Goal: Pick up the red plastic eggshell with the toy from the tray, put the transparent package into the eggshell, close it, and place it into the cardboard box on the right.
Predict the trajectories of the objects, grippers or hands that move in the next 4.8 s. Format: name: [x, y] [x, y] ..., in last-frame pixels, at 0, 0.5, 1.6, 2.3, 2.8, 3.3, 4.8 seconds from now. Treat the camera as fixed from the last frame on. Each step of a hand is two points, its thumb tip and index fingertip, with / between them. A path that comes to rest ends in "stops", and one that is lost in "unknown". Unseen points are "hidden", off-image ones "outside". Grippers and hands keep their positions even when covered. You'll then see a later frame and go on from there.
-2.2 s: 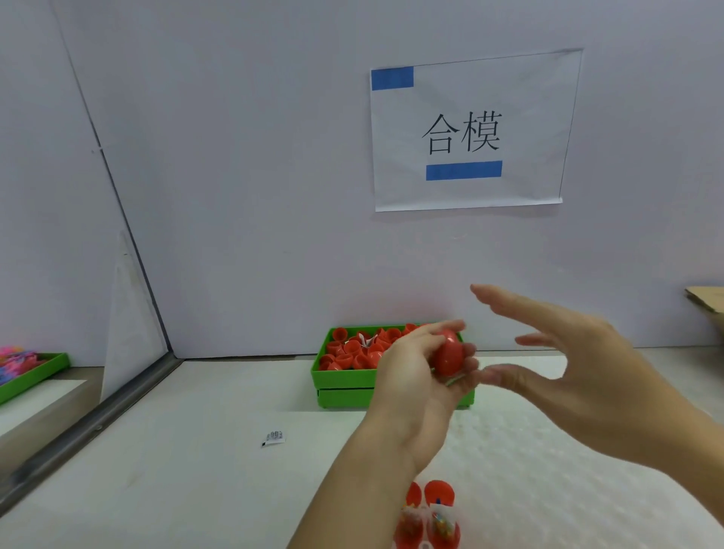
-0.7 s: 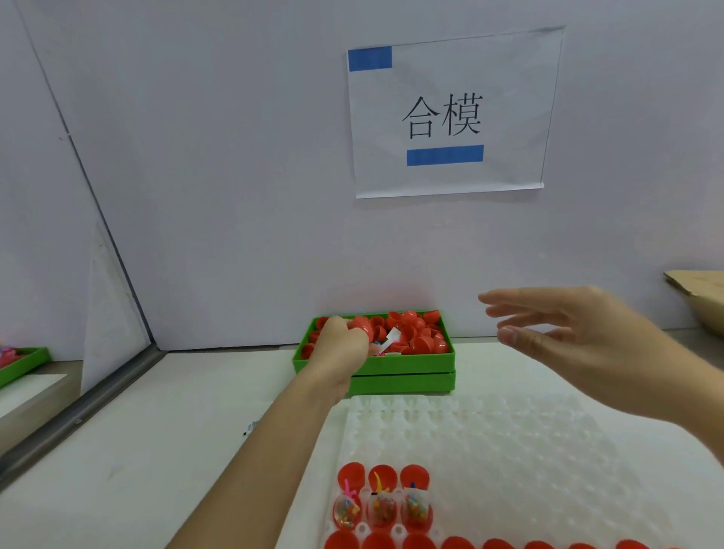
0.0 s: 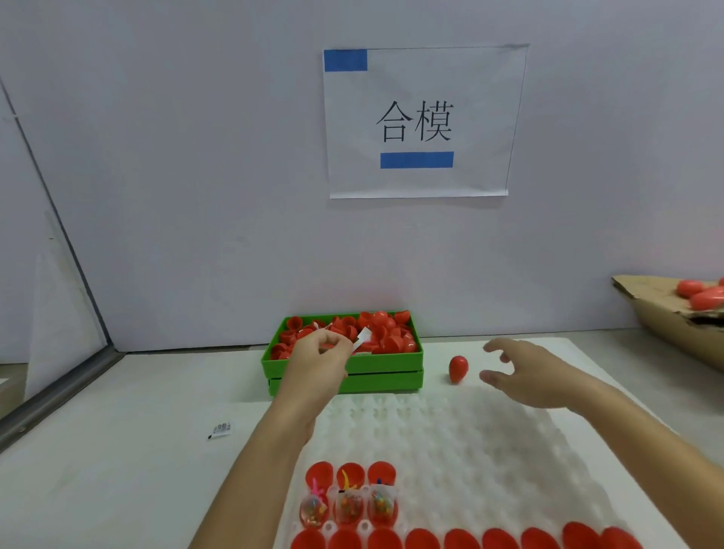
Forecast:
red plastic egg: [458, 369] [461, 357] [535, 365] hidden hidden hidden hidden
red plastic egg with toy packet: [382, 498] [382, 498] [382, 498] [382, 498] [382, 498] [382, 498] [395, 453]
left hand: [346, 339]/[354, 346] [336, 335]/[345, 336] [303, 390]/[325, 395] [302, 390]/[326, 395] [308, 399]/[331, 397] [343, 383]/[355, 387] [375, 371]/[384, 396]
right hand: [477, 372]/[481, 347] [453, 363]/[456, 350] [532, 372]/[527, 359] [619, 388]/[599, 371] [600, 393]/[577, 380] [583, 398]/[556, 395] [401, 419]/[408, 435]

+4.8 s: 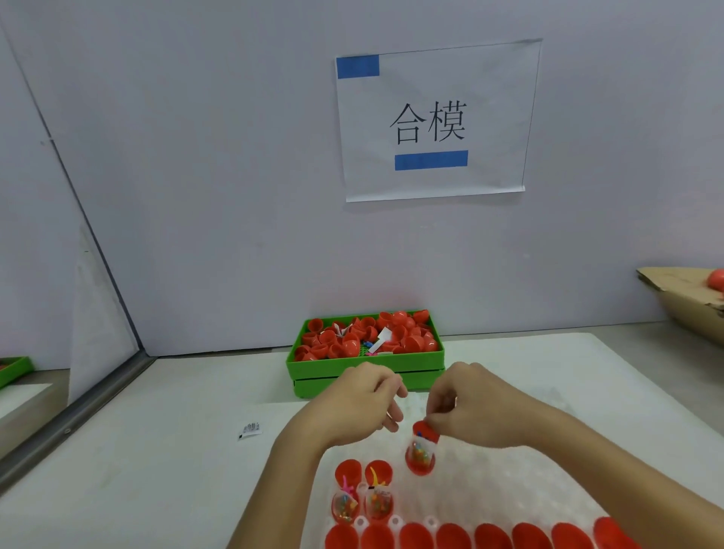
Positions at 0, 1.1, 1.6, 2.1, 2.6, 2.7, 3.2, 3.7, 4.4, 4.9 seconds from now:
red plastic egg with toy packet: [422, 451] [464, 378] [469, 379] [472, 374] [476, 376] [477, 376] [476, 383] [477, 380] stops
left hand: [398, 371]/[408, 395] [472, 389]/[467, 371] [484, 391]/[468, 368] [483, 384]/[463, 359] [484, 383]/[468, 355] [484, 385]/[466, 351] [483, 388]/[469, 360] [484, 385]/[471, 355] [465, 361]/[461, 358] [470, 363]/[471, 359]
right hand: [426, 417]/[434, 433] [483, 351]/[497, 368] [468, 358]/[469, 364] [476, 354]/[471, 359] [471, 360]/[476, 361] [475, 357]/[477, 360] [462, 359]/[476, 363] [466, 360]/[478, 360] [483, 348]/[476, 355] [470, 358]/[477, 356]

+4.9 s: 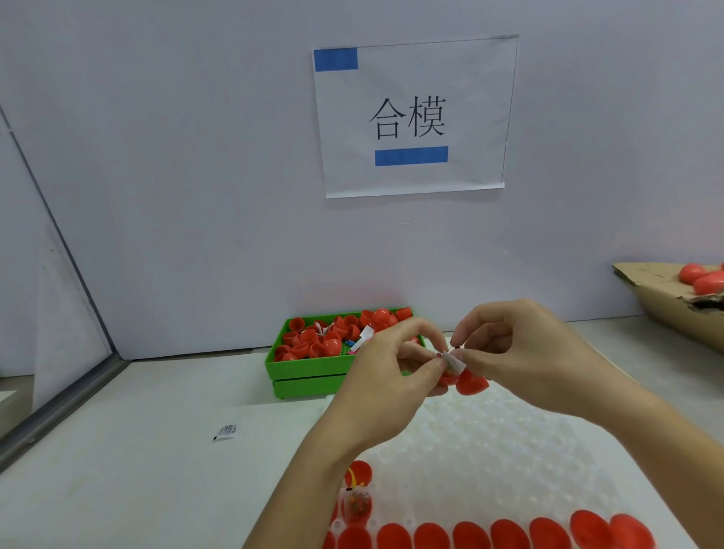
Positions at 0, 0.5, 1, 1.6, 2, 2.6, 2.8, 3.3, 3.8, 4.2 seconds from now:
red plastic egg with toy packet: [460, 376] [459, 370] [459, 361] [440, 332] [445, 331] [447, 331] [445, 320] [445, 316] [445, 324] [443, 324]
left hand: [448, 359]/[448, 355] [443, 353]/[437, 346] [461, 364]/[451, 338] [440, 335]/[418, 308] [444, 348]/[437, 325] [453, 343]/[437, 301] [456, 336]/[438, 303] [459, 337]/[445, 293] [457, 339]/[453, 303] [454, 337]/[446, 303]
right hand: [448, 354]/[454, 351] [447, 334]/[448, 350] [448, 333]/[454, 344] [468, 336]/[443, 311] [466, 328]/[450, 310] [451, 342]/[435, 310] [454, 332]/[449, 307] [451, 331]/[447, 307] [456, 329]/[452, 315] [454, 328]/[450, 315]

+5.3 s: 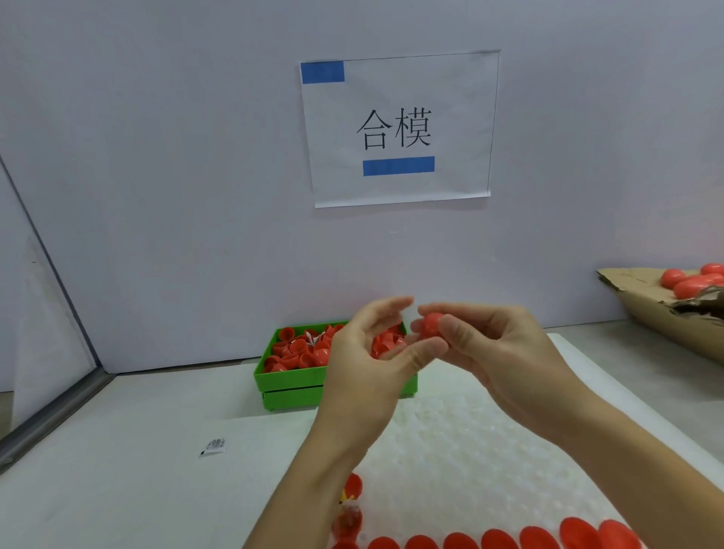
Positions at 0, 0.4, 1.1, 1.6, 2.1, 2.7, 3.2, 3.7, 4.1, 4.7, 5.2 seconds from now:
red plastic egg with toy packet: [432, 326] [426, 330] [435, 325] [435, 331] [429, 334] [410, 328] [435, 336] [438, 343] [438, 334] [420, 352] [430, 333]
left hand: [453, 341]/[424, 299] [438, 336]/[448, 317] [420, 315]/[438, 324] [414, 332]/[455, 346] [436, 330]/[438, 326] [435, 323]/[420, 328] [466, 346]/[444, 323] [436, 359]/[439, 341] [459, 352]/[444, 314] [455, 372]/[418, 352] [454, 352]/[434, 319]
right hand: [437, 321]/[416, 316] [427, 326]/[401, 320] [427, 342]/[415, 302] [436, 347]/[419, 319] [420, 363]/[412, 313] [428, 334]/[418, 303] [436, 324]/[434, 324] [445, 330]/[439, 334] [456, 326]/[451, 317] [423, 364]/[420, 339] [441, 341]/[422, 326]

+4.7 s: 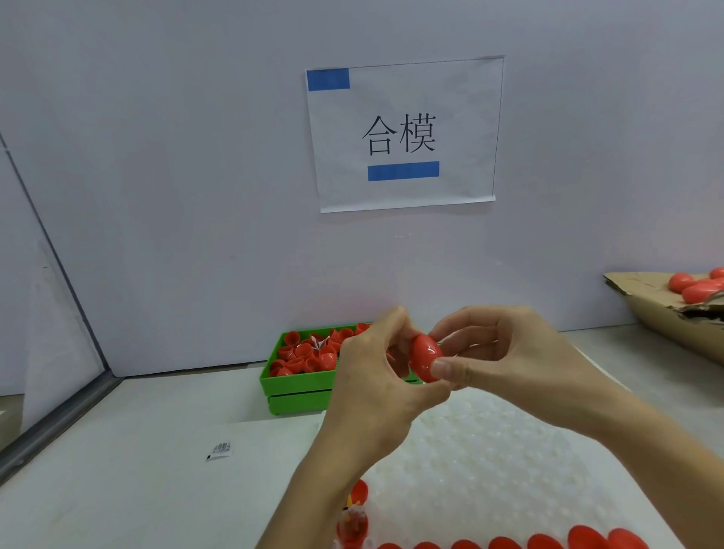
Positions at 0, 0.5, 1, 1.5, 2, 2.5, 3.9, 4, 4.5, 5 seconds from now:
red plastic egg with toy packet: [425, 358] [435, 338] [434, 352] [436, 355] [471, 343] [490, 362] hidden hidden hidden hidden
left hand: [461, 378]/[423, 357] [460, 357]/[439, 324] [458, 369]/[435, 351] [457, 371]/[436, 355] [384, 391]/[385, 376] [348, 404]/[363, 406] [318, 400]/[341, 401] [309, 402]/[328, 399] [299, 398]/[320, 403] [304, 400]/[324, 404]
right hand: [429, 370]/[426, 345] [446, 347]/[428, 331] [429, 355]/[416, 350] [431, 349]/[417, 350] [468, 343]/[462, 339] [493, 351]/[485, 364] [590, 388]/[563, 374] [592, 382]/[564, 367] [382, 415]/[375, 425] [344, 473]/[349, 478]

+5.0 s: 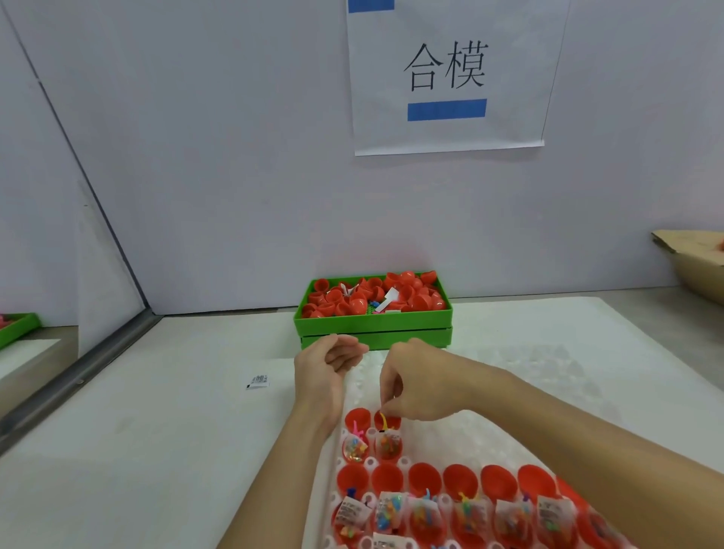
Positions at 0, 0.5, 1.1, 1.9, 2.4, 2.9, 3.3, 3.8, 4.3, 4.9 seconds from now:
red plastic egg with toy packet: [387, 439] [423, 357] [476, 331] [484, 303] [487, 294] [480, 290] [482, 280] [475, 282] [478, 281] [479, 275]
left hand: [338, 340]/[358, 344] [355, 305]/[378, 315] [480, 357]/[472, 321] [479, 333]/[467, 303] [481, 303]/[479, 300] [479, 291]/[472, 279] [481, 290]/[472, 267] [471, 288]/[471, 268] [474, 297]/[476, 280] [470, 285]/[479, 268]
right hand: [378, 405]/[382, 409] [436, 341]/[446, 350] [481, 324]/[500, 337] [492, 285]/[486, 295] [494, 285]/[483, 288] [482, 309]/[482, 283] [482, 301]/[481, 273] [477, 301]/[474, 277] [479, 300]/[478, 276] [479, 298]/[480, 274]

